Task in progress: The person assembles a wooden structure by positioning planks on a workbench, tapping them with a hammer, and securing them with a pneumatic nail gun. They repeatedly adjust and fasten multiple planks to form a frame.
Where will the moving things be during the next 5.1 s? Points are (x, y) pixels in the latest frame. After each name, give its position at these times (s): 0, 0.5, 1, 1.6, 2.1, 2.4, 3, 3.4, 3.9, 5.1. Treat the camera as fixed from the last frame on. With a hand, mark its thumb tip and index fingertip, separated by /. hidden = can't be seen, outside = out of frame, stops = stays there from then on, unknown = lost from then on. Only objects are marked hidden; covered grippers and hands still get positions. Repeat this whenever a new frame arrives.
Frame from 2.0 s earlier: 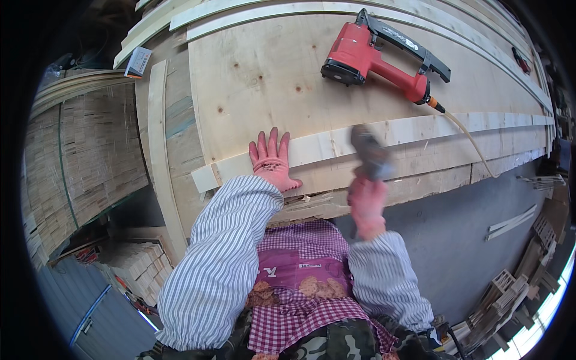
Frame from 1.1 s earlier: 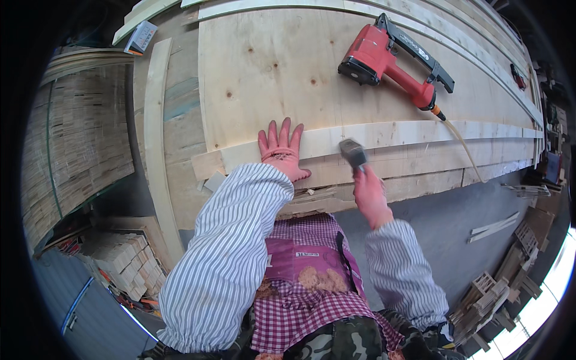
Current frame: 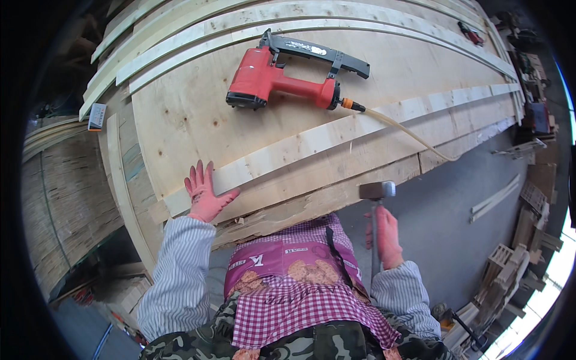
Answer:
steel hammer with grey handle: (375, 211) (437, 159) (438, 134) (408, 121) (388, 131) (424, 127) (413, 153) (473, 147) (449, 104) (482, 105)
left hand: (236, 194)/(209, 162) (358, 122)/(362, 102) (343, 155)/(333, 123) unknown
right hand: (380, 205)/(367, 215) (442, 146)/(430, 159) (443, 134)/(427, 141) (400, 124)/(399, 129) (390, 134)/(391, 137) (414, 129)/(408, 129) (415, 153)/(408, 167) (477, 139)/(466, 147) (452, 105)/(450, 112) (483, 106)/(473, 110)

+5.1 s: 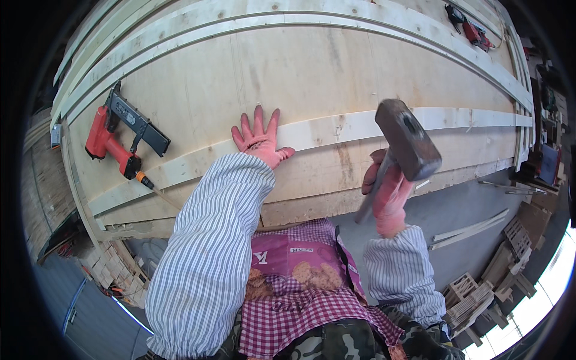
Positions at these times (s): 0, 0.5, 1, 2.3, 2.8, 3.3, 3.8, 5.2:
steel hammer with grey handle: (398, 157) (369, 157) (346, 153) (506, 162) (496, 136) (497, 141) (502, 130) (478, 145)
right hand: (392, 163)/(374, 163) (357, 155)/(351, 163) (346, 165)/(349, 166) (511, 164)/(497, 160) (497, 137)/(488, 139) (499, 143)/(487, 144) (505, 131)/(494, 133) (482, 150)/(475, 162)

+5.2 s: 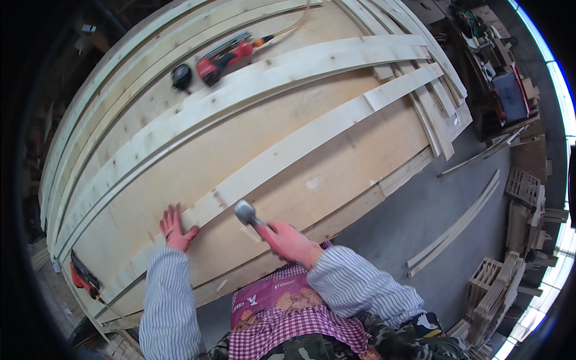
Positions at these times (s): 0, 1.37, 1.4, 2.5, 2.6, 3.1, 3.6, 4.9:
steel hammer with grey handle: (255, 221) (406, 139) (406, 138) (409, 103) (392, 112) (404, 107) (397, 117) (416, 99)
left hand: (196, 231)/(177, 204) (339, 138)/(313, 123) (339, 138)/(314, 125) (341, 134)/(317, 127) (340, 134)/(316, 126) (337, 133)/(303, 112) unknown
right hand: (259, 226)/(268, 242) (408, 134)/(399, 154) (408, 134)/(399, 154) (407, 98)/(397, 118) (392, 106)/(386, 127) (401, 105)/(391, 120) (394, 116)/(386, 125) (392, 107)/(395, 107)

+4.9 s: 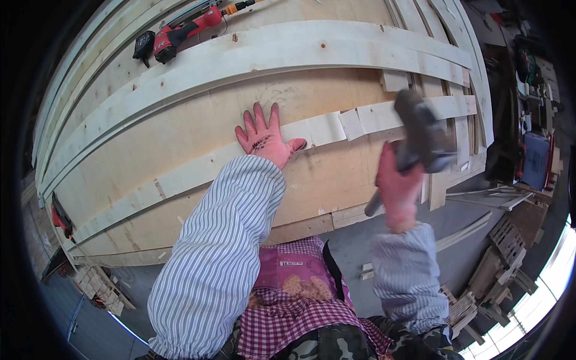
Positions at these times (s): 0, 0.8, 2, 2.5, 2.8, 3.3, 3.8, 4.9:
steel hammer with grey handle: (414, 148) (389, 159) (369, 179) (371, 178) (371, 178) (371, 178) (369, 180) (371, 140)
small thin wood piece: (352, 124) (352, 124) (352, 124) (347, 125) (371, 113) (360, 127) (362, 93) (362, 93)
left hand: (302, 143)/(271, 105) (302, 145)/(274, 106) (296, 144)/(270, 106) (316, 145)/(297, 116) (333, 137)/(309, 119) (333, 135)/(309, 122) (332, 133)/(302, 107) (328, 125)/(287, 92)
right hand: (377, 144)/(382, 142) (364, 163)/(367, 161) (371, 182)/(372, 174) (353, 126)/(356, 111) (371, 101)/(374, 101) (363, 118)/(363, 111) (367, 187)/(370, 172) (372, 150)/(372, 158)

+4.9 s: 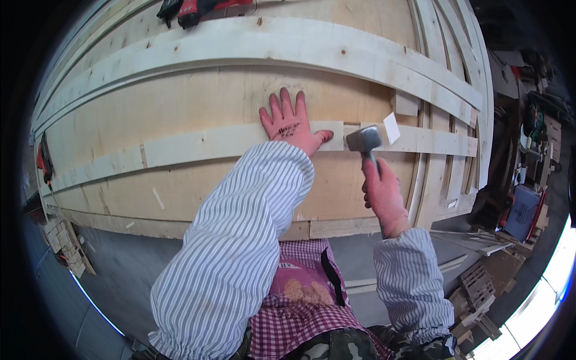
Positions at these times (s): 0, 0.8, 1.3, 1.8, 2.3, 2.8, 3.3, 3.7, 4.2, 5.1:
steel hammer with grey handle: (368, 155) (445, 197) (477, 177) (488, 173) (500, 159) (493, 165) (478, 159) (402, 202) (377, 196) (377, 196)
small thin wood piece: (392, 128) (392, 128) (392, 128) (392, 128) (392, 128) (392, 128) (392, 128) (392, 128) (392, 128) (381, 74)
left hand: (328, 132)/(296, 89) (305, 140)/(281, 94) (288, 141)/(271, 93) stops
right hand: (367, 166)/(365, 174) (448, 194)/(430, 196) (478, 172)/(465, 180) (488, 171)/(476, 174) (498, 163)/(485, 165) (491, 162)/(480, 162) (477, 158)/(466, 167) (400, 207)/(402, 205) (396, 182)/(400, 175) (375, 88)/(378, 83)

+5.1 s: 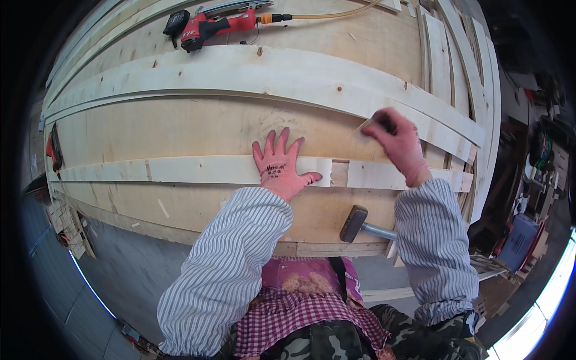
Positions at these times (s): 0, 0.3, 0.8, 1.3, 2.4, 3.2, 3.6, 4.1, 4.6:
small red nail gun with silver magazine: (218, 23) (218, 23) (218, 23) (218, 23) (218, 23) (225, 26) (472, 124) (479, 239) (465, 203)
small thin wood piece: (364, 131) (340, 174) (342, 173) (345, 171) (335, 171) stops
left hand: (318, 179)/(297, 139) (316, 179)/(301, 143) (319, 212)/(326, 182) (316, 206)/(327, 180) (317, 202)/(331, 184) (325, 206)/(340, 187) (315, 202)/(329, 181) (303, 202)/(316, 174) (300, 202)/(313, 174)
right hand: (368, 129)/(372, 122) (336, 172)/(339, 162) (342, 170)/(352, 159) (350, 154)/(356, 152) (347, 155)/(357, 143) (234, 32)/(227, 16) (477, 133)/(474, 97) (471, 242)/(471, 239) (458, 208)/(457, 205)

